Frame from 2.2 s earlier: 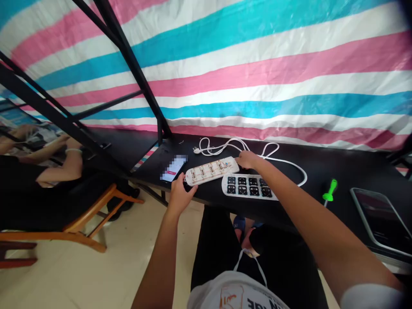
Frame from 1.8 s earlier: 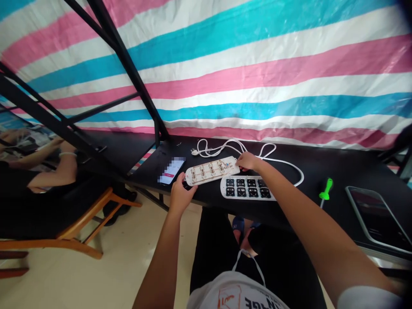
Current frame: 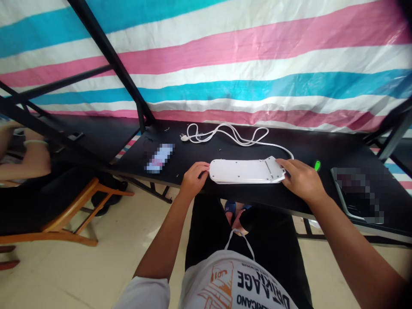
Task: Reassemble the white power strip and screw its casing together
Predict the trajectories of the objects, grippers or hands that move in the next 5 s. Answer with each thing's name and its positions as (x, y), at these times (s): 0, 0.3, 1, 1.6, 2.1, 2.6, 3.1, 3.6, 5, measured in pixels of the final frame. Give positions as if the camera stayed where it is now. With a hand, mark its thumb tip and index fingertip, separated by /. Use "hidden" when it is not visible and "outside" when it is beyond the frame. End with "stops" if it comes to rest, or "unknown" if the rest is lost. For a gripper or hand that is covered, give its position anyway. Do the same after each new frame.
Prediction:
left hand: (207, 170)/(210, 171) (206, 173)/(211, 170) (220, 184)/(218, 158) (220, 181)/(216, 155) (221, 184)/(219, 157) (222, 183)/(220, 154) (221, 183)/(219, 152) (222, 183)/(219, 148) (224, 183)/(220, 156)
right hand: (286, 172)/(276, 161) (287, 173)/(277, 162) (275, 185)/(269, 160) (274, 179)/(269, 155) (274, 180)/(267, 156) (274, 179)/(268, 153) (277, 181)/(271, 152) (281, 181)/(275, 149) (273, 179)/(267, 155)

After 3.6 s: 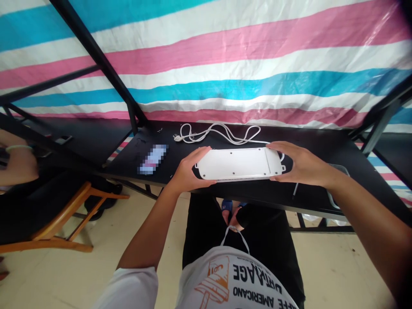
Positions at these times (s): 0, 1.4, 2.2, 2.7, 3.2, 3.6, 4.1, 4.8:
left hand: (215, 182)/(211, 148) (218, 182)/(213, 155) stops
right hand: (272, 178)/(266, 147) (265, 176)/(259, 153) (265, 177)/(259, 153) (264, 178)/(258, 154) (264, 179)/(258, 155) (264, 177)/(258, 153) (263, 177)/(258, 153) (262, 179)/(252, 154)

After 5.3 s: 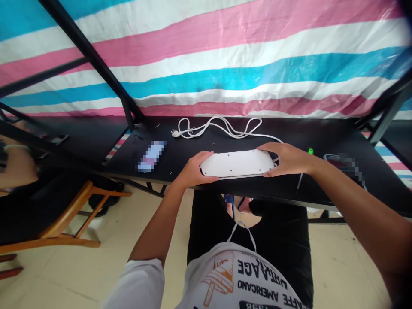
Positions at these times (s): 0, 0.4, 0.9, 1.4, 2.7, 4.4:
white power strip back cover: (237, 163) (237, 164) (237, 163) (237, 161) (242, 104) (244, 112)
left hand: (217, 178)/(215, 153) (218, 180)/(215, 154) (218, 179)/(216, 153) (218, 177)/(215, 152) (209, 98)/(214, 106) (211, 103)/(217, 105)

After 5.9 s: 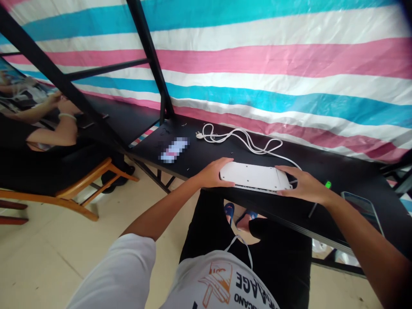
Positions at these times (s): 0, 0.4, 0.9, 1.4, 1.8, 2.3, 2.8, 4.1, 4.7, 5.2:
white power strip back cover: (254, 176) (254, 177) (253, 177) (253, 178) (253, 177) (252, 176) (252, 176) (246, 177) stops
white power strip socket body with cord: (252, 189) (252, 189) (252, 189) (252, 189) (252, 189) (252, 189) (252, 189) (251, 186) (242, 185) (242, 185)
left hand: (234, 187)/(235, 160) (232, 188)/(234, 161) (232, 189)/(234, 162) (232, 189)/(234, 162) (232, 189)/(234, 162) (233, 188)/(234, 162) (233, 187)/(234, 162) (225, 189)/(227, 160) stops
right hand: (278, 190)/(275, 167) (277, 192)/(275, 167) (276, 194)/(276, 169) (275, 194)/(276, 170) (275, 192)/(274, 168) (274, 192)/(272, 168) (274, 192)/(272, 168) (251, 192)/(253, 168) (252, 192)/(251, 169) (254, 194)/(254, 169)

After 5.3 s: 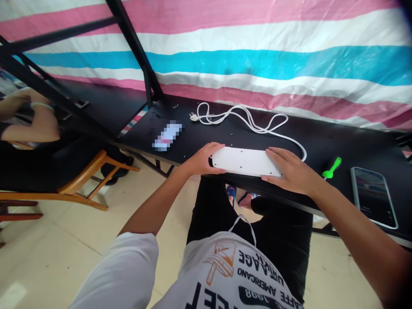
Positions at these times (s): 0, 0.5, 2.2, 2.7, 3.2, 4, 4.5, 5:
white power strip socket body with cord: (245, 173) (250, 174) stops
green and black screwdriver: (329, 173) (329, 173) hidden (277, 120) (272, 124) (303, 123) (316, 125) (316, 125)
small metal screw: hidden hidden hidden (231, 144) (231, 144) (254, 148) (273, 151) (272, 151)
left hand: (224, 173)/(226, 146) (226, 173)/(229, 147) (231, 177)/(234, 148) (230, 176)/(231, 146) (228, 167)/(223, 136) (229, 173)/(228, 145) stops

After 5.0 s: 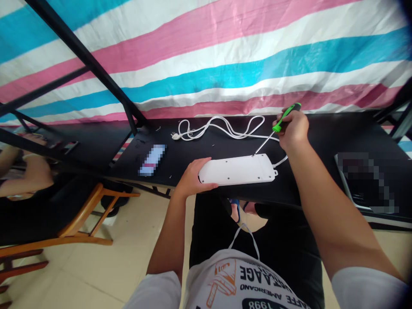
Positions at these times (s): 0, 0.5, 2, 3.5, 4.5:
green and black screwdriver: (278, 127) (278, 128) (253, 125) (229, 143) (229, 142)
small metal screw: (213, 144) (213, 144) (213, 144) (204, 162) (205, 161)
right hand: (282, 114)/(286, 113) (279, 112)/(285, 116) (261, 111)/(264, 117) (236, 132)/(240, 135) (237, 133)/(240, 134)

